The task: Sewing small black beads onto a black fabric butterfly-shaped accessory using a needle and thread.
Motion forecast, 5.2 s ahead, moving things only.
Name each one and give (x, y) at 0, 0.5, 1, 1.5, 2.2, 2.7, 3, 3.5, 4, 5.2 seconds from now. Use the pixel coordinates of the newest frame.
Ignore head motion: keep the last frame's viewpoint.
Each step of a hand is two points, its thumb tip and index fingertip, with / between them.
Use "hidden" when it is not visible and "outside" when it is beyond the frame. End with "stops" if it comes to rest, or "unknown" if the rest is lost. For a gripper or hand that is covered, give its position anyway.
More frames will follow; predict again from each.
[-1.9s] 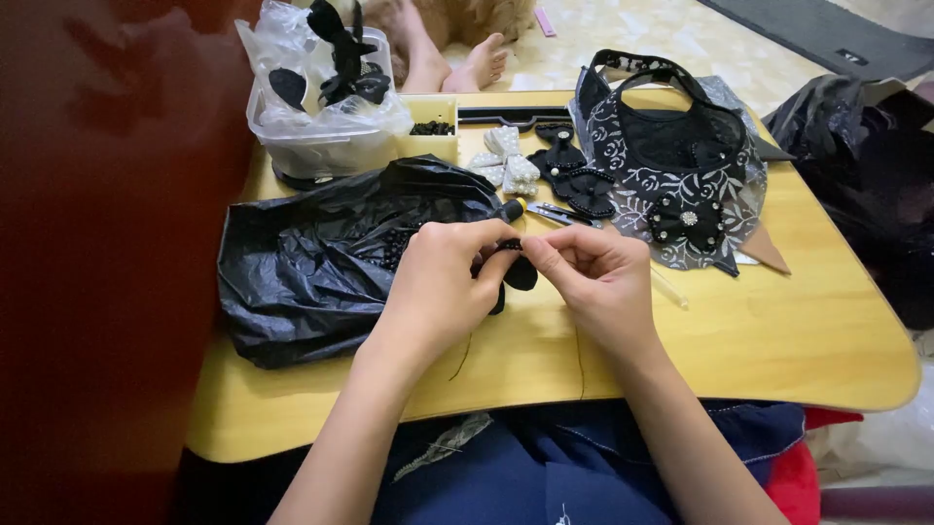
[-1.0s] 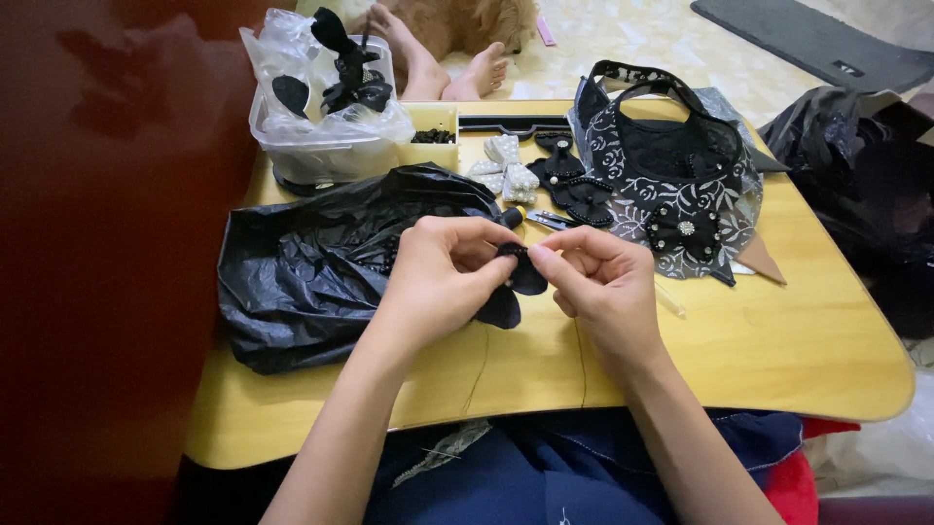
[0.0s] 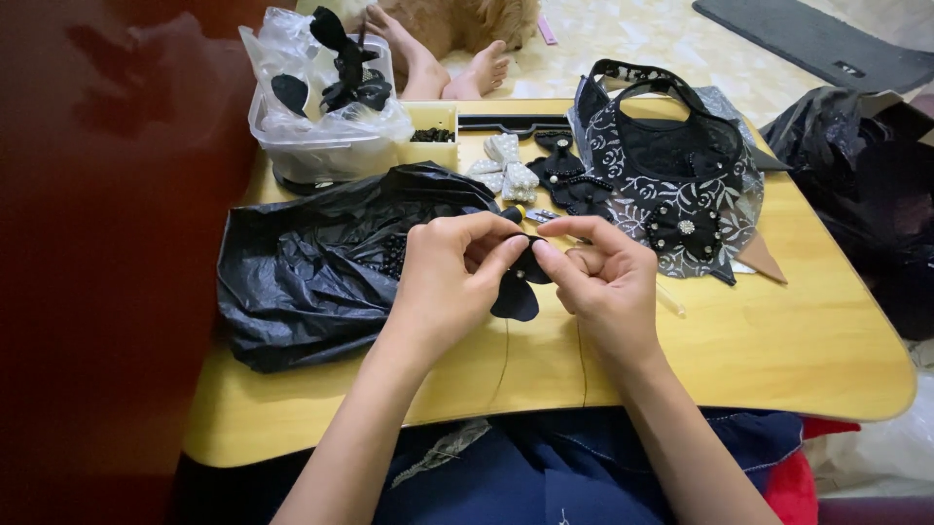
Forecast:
black fabric butterfly accessory: (518, 276) (526, 272) (522, 270) (541, 270) (534, 272) stops
left hand: (517, 247)/(524, 235) (502, 210)/(531, 235) (516, 234)/(525, 232) (524, 234)/(529, 232) (522, 232)/(523, 229) (522, 234)/(523, 231) (520, 224)/(525, 235) (530, 233)/(521, 233) (513, 232)/(515, 230) (519, 231)/(519, 229)

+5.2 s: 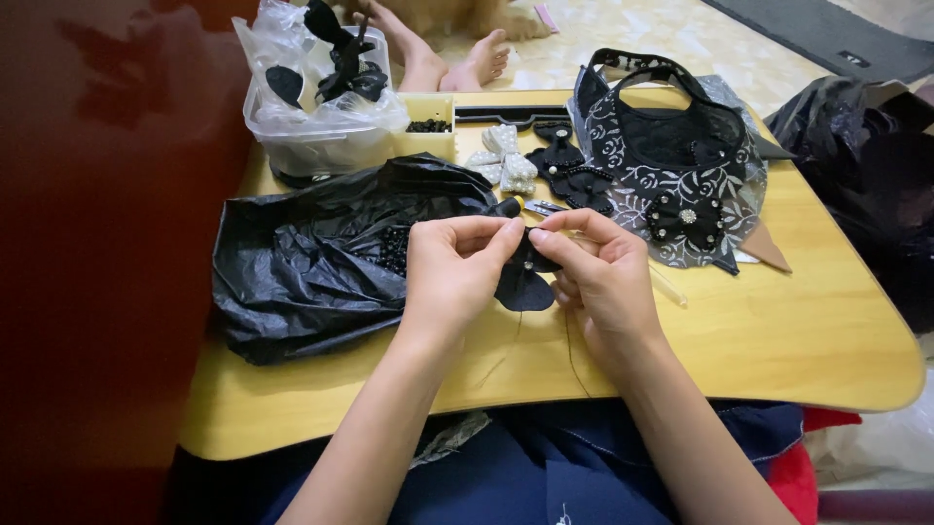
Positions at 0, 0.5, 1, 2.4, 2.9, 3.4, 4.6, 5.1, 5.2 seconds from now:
black fabric butterfly accessory: (527, 265) (522, 264) (527, 262) (511, 263) (508, 263) (511, 265) (440, 220) (388, 203) (368, 202)
sewing needle with black thread: (530, 227) (524, 226) (532, 222) (510, 222) (506, 221) (522, 224) (625, 210) (744, 184) (767, 184)
left hand: (518, 224)/(519, 223) (513, 227)/(515, 225) (517, 224)/(520, 222) (503, 221)/(502, 217) (482, 200)/(503, 219) (525, 216)/(513, 221) (436, 183)/(430, 180) (370, 167)/(363, 173) (349, 165)/(344, 171)
right hand: (535, 235)/(540, 227) (531, 238)/(538, 223) (545, 228)/(541, 223) (523, 244)/(514, 231) (527, 246)/(515, 234) (528, 248)/(518, 236) (644, 203)/(632, 216) (756, 179)/(747, 195) (770, 178)/(762, 199)

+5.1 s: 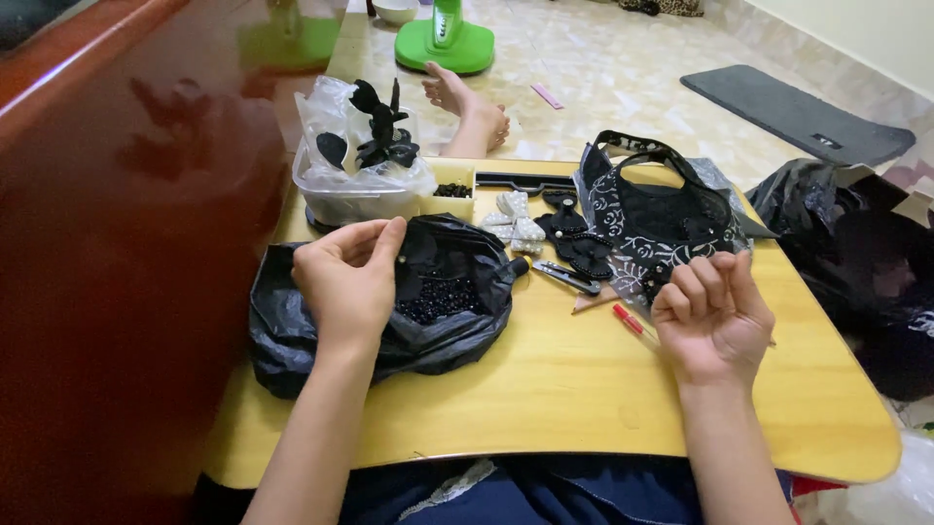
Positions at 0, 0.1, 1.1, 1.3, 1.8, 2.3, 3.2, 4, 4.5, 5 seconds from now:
black fabric butterfly accessory: (410, 258) (392, 257) (347, 247) (411, 254) (458, 273) (474, 272) (485, 266) (488, 266) (488, 267) (488, 278)
sewing needle with black thread: (736, 255) (756, 257) (609, 253) (581, 252) (457, 255) (481, 251) (487, 248) stops
left hand: (396, 226)/(389, 231) (378, 224)/(372, 229) (331, 217)/(325, 219) (396, 220)/(396, 223) (449, 239)/(454, 238) (462, 236)/(457, 233) (477, 235)/(473, 239) (474, 238)/(470, 240) (477, 240)/(474, 240) (484, 243)/(476, 239)
right hand: (747, 251)/(739, 265) (759, 251)/(753, 270) (728, 247)/(718, 250) (598, 250)/(600, 257) (470, 266)/(452, 262) (494, 263)/(485, 266) (504, 263)/(493, 261) (507, 263)/(496, 264) (506, 260)/(497, 263) (505, 265)/(490, 271)

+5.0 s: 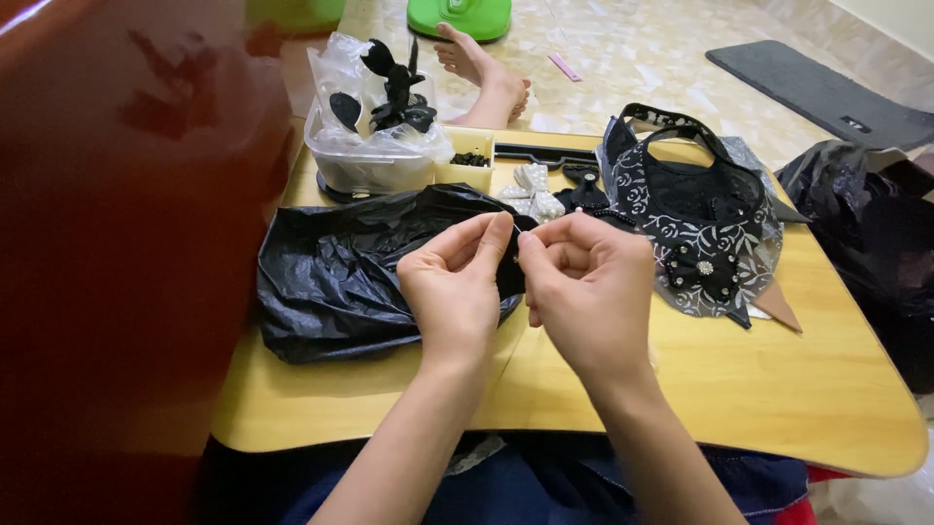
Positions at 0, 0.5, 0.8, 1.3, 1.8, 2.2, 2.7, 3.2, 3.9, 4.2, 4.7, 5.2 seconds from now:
black fabric butterfly accessory: (511, 257) (509, 268) (512, 269) (499, 265) (514, 267) (531, 281) (528, 279) (411, 225) (475, 252) (483, 260) (489, 264) (470, 251)
sewing needle with black thread: (518, 229) (523, 237) (527, 238) (508, 239) (518, 232) (554, 234) (555, 235) (749, 196) (506, 222) (495, 237) (500, 242) (544, 240)
left hand: (509, 220)/(500, 216) (511, 232)/(512, 225) (514, 231)/(520, 229) (495, 234)/(501, 227) (511, 232)/(513, 222) (554, 244)/(549, 233) (540, 241)/(540, 236) (406, 192)/(420, 183) (483, 218)/(481, 213) (482, 224)/(490, 224) (489, 229)/(496, 230) (477, 217)/(474, 217)
right hand: (532, 243)/(516, 249) (533, 254)/(513, 257) (533, 250)/(518, 253) (515, 240)/(496, 249) (566, 204)/(574, 231) (569, 220)/(555, 225) (564, 216)/(552, 235) (761, 189)/(732, 221) (512, 238)/(520, 214) (502, 254)/(503, 232) (506, 253)/(500, 247) (560, 239)/(540, 238)

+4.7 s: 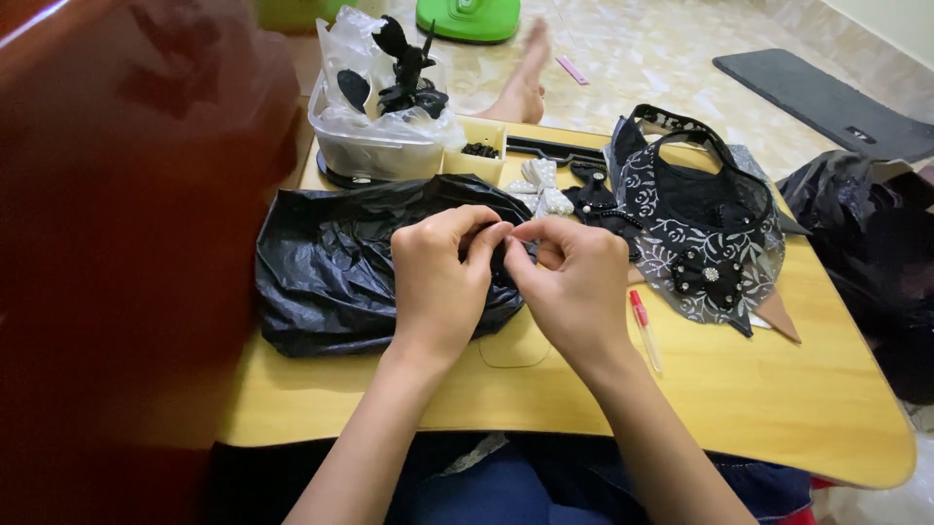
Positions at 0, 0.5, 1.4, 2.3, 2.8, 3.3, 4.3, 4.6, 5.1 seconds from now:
black fabric butterfly accessory: (498, 258) (478, 244) (393, 218) (491, 233) (494, 237) (489, 239) (499, 242) stops
sewing needle with black thread: (508, 236) (554, 236) (704, 245) (527, 221) (537, 233) (528, 236) (534, 237) (540, 235) (560, 212)
left hand: (498, 222)/(506, 224) (486, 210)/(484, 210) (396, 198)/(412, 179) (517, 222)/(507, 200) (530, 218)/(522, 207) (519, 213)/(512, 206) (526, 219)/(522, 215) stops
right hand: (514, 248)/(507, 242) (570, 234)/(549, 233) (715, 249)/(720, 257) (531, 228)/(520, 227) (534, 244)/(528, 246) (531, 245)/(524, 247) (538, 246)/(540, 245) (547, 242)/(542, 243) (584, 204)/(560, 213)

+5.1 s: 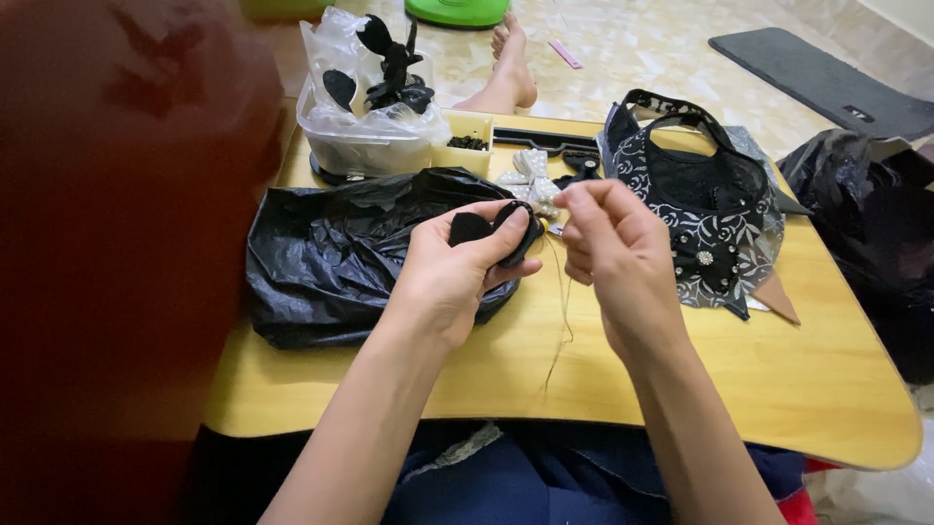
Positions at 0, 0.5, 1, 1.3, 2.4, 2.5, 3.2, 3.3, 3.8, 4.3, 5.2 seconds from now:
sewing needle with black thread: (552, 201) (550, 216) (549, 219) stops
left hand: (524, 208)/(521, 204) (536, 223)/(532, 221) (538, 226)/(535, 225) (538, 227)/(538, 227) stops
right hand: (575, 192)/(552, 202) (556, 207)/(553, 205) (554, 210)/(550, 213) (552, 215)/(551, 217) stops

